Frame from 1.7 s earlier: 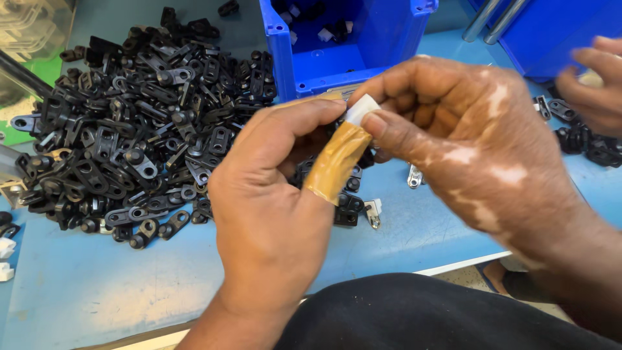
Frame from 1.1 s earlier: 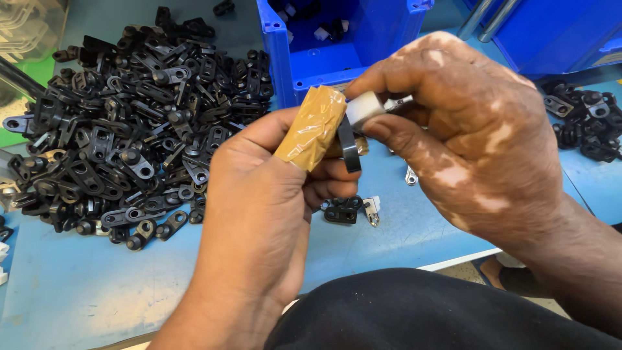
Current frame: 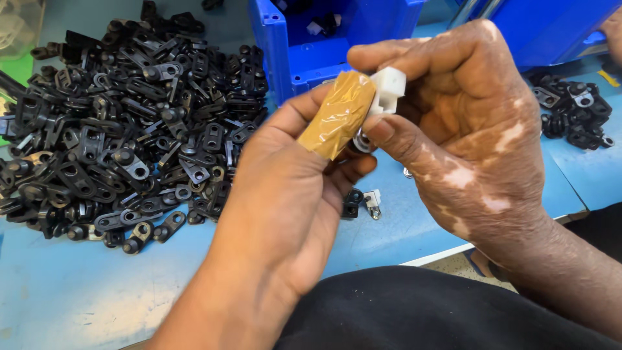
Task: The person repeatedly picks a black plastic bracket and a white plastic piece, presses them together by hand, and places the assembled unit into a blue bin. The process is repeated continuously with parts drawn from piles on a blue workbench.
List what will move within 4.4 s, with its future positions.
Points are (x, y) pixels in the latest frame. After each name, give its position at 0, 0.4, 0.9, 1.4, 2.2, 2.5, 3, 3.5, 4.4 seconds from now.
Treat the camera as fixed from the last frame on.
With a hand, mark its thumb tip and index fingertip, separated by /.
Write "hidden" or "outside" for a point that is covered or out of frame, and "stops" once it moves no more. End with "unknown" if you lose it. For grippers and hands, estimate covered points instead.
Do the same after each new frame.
black plastic bracket: (363, 138) (391, 70) (376, 88) (349, 127) (367, 116) (387, 206) (337, 60) stops
white plastic piece with metal tab: (387, 89) (417, 68) (428, 77) (374, 116) (380, 134) (400, 211) (331, 63) stops
black plastic bracket: hidden hidden hidden hidden hidden hidden hidden (365, 179) (328, 182)
white plastic piece with metal tab: (372, 201) (372, 201) (372, 201) (372, 201) (372, 201) (372, 201) (375, 201) (394, 142) (346, 175)
left hand: (345, 89)/(354, 79) (373, 101)/(361, 83) (352, 98)/(338, 63) (353, 74)/(337, 36) (352, 135)/(351, 62) (335, 225)/(330, 181) (337, 191)/(338, 180) (344, 188)/(356, 157) (311, 172)/(337, 178)
right hand: (370, 123)/(402, 76) (399, 99)/(443, 44) (405, 103)/(415, 83) (371, 137)/(381, 92) (362, 179)/(404, 123) (383, 208)/(377, 171) (370, 213)/(367, 187) (392, 155)/(382, 139) (361, 177)/(351, 153)

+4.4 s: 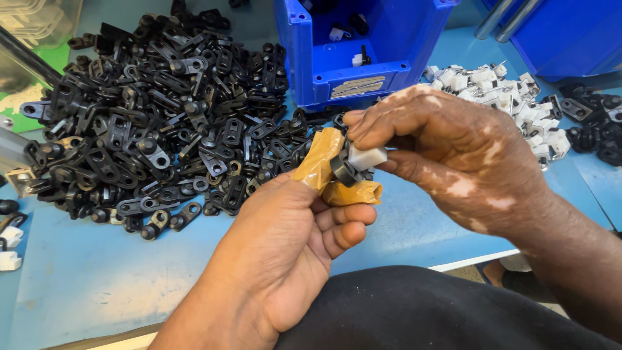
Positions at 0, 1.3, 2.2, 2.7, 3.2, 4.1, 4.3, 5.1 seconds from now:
black plastic bracket: (343, 170) (327, 150) (397, 80) (439, 38) hidden hidden hidden hidden
white plastic piece with metal tab: (367, 157) (331, 103) (375, 91) (485, 45) (389, 111) hidden hidden hidden
black plastic bracket: hidden hidden hidden hidden hidden (351, 157) (369, 143) (387, 95)
white plastic piece with metal tab: hidden hidden hidden hidden hidden (417, 119) (415, 118) (445, 74)
left hand: (326, 159)/(351, 167) (309, 127)/(279, 84) (333, 100)/(313, 51) (417, 47)/(409, 2) (349, 143)/(349, 106) (365, 175)/(357, 139) (381, 171)/(374, 128) (369, 107)/(393, 116)
right hand: (378, 166)/(369, 141) (333, 114)/(372, 79) (366, 96)/(382, 60) (436, 98)/(474, 39) (369, 160)/(395, 123) (412, 132)/(416, 117) (413, 135)/(415, 112) (451, 94)/(450, 56)

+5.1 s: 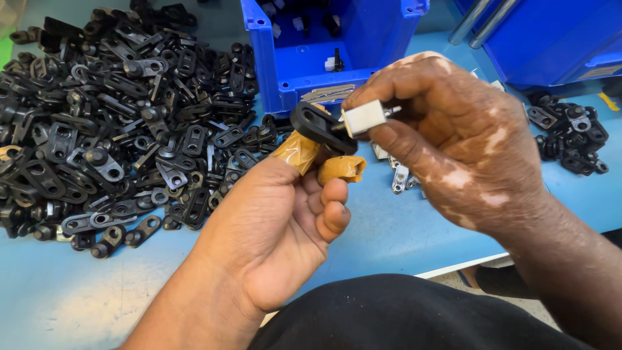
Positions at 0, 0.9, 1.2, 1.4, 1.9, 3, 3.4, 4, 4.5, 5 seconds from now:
black plastic bracket: (324, 128) (344, 136) (355, 167) (355, 170) (355, 140) (358, 100) (366, 123) (356, 24) hidden hidden
white plastic piece with metal tab: (363, 118) (352, 107) (366, 120) (366, 125) (403, 116) (375, 138) (387, 147) (336, 56) stops
black plastic bracket: hidden hidden hidden hidden hidden hidden hidden hidden (272, 149) (326, 158)
left hand: (307, 140)/(331, 148) (318, 144)/(311, 113) (334, 154)/(323, 129) (336, 159)/(331, 109) (327, 153)/(322, 127) (352, 99)/(340, 64) (345, 128)/(333, 85) (323, 168)/(317, 154) (296, 170)/(287, 150) (300, 155)/(324, 156)
right hand: (371, 136)/(366, 100) (357, 135)/(357, 75) (373, 160)/(369, 101) (372, 160)/(385, 106) (381, 154)/(417, 102) (355, 170)/(385, 114) (363, 193)/(409, 127) (387, 116)/(391, 79) (359, 148)/(352, 136) (353, 163)/(355, 127)

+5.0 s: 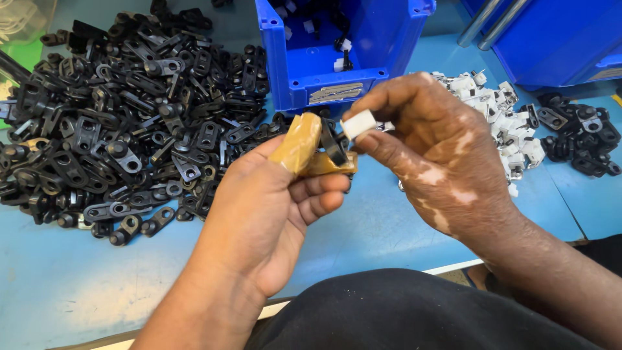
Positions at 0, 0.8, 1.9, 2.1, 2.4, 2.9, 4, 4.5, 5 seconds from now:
black plastic bracket: (332, 143) (344, 120) (336, 146) (339, 92) (345, 94) hidden (391, 98) (345, 22) hidden
white plastic piece with metal tab: (359, 124) (352, 87) (362, 86) (379, 66) (398, 72) (429, 85) (404, 114) (349, 40) hidden
left hand: (308, 139)/(331, 141) (331, 128)/(323, 75) (315, 116)/(297, 71) (331, 80)/(297, 16) (308, 89)/(293, 60) (333, 107)/(324, 75) (356, 128)/(343, 70) (350, 141)/(338, 137) (335, 157)/(348, 120)
right hand: (359, 145)/(361, 111) (357, 112)/(356, 76) (336, 133)/(376, 68) (346, 108)/(389, 56) (349, 95)/(390, 69) (376, 74)/(394, 77) (380, 151)/(420, 96) (388, 109)/(395, 83) (374, 133)/(363, 116)

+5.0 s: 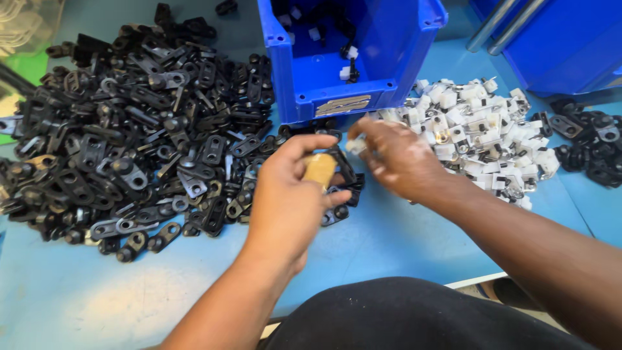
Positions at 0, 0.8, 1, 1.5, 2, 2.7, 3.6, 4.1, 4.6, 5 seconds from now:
black plastic bracket: (343, 165) (356, 149) (349, 143) (337, 125) (352, 169) (372, 107) (361, 160) (387, 141) (319, 251) (321, 251)
white plastic piece with metal tab: (357, 146) (379, 143) (372, 129) (353, 110) (375, 128) (445, 101) (370, 177) (393, 170) (318, 238) (315, 238)
left hand: (325, 183)/(338, 144) (322, 150)/(346, 158) (317, 142)/(343, 148) (341, 155)/(329, 107) (336, 142)/(332, 118) (351, 115)/(335, 71) (341, 162)/(340, 132) (356, 189)/(345, 136) (327, 178)/(333, 159) (344, 180)/(346, 164)
right hand: (367, 152)/(355, 134) (383, 166)/(383, 131) (383, 153)/(385, 118) (354, 137)/(349, 108) (370, 168)/(395, 116) (402, 144)/(415, 113) (339, 223)/(388, 158) (355, 220)/(398, 161) (404, 164)/(413, 162) (329, 266)/(316, 244)

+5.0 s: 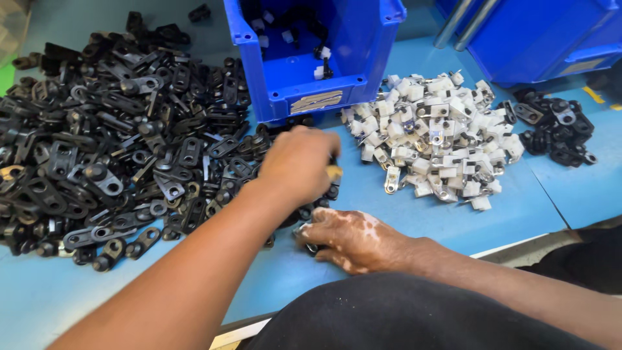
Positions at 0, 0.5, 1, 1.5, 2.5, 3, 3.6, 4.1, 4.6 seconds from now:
white plastic piece with metal tab: (305, 231) (280, 69) hidden hidden hidden hidden hidden hidden hidden
black plastic bracket: hidden (281, 156) (314, 169) (328, 139) (353, 136) (347, 145) (350, 140) (357, 111) (359, 93)
white plastic piece with metal tab: hidden hidden (334, 147) (355, 142) (378, 100) (371, 93) (371, 88) (411, 92) (418, 88)
left hand: (332, 173)/(334, 157) (295, 169)/(294, 148) (291, 163)/(308, 153) (304, 150)/(332, 151) (349, 80)/(340, 45) (328, 120)/(326, 85) (349, 107)/(324, 46) (321, 117)/(321, 87) (337, 101)/(317, 39)
right hand: (321, 259)/(307, 239) (367, 160)/(355, 139) (340, 148)/(325, 128) (365, 156)/(363, 127) (372, 132)/(394, 82) (363, 132)/(393, 74) (365, 134)/(405, 81) (374, 105)/(407, 73) (369, 83)/(383, 71)

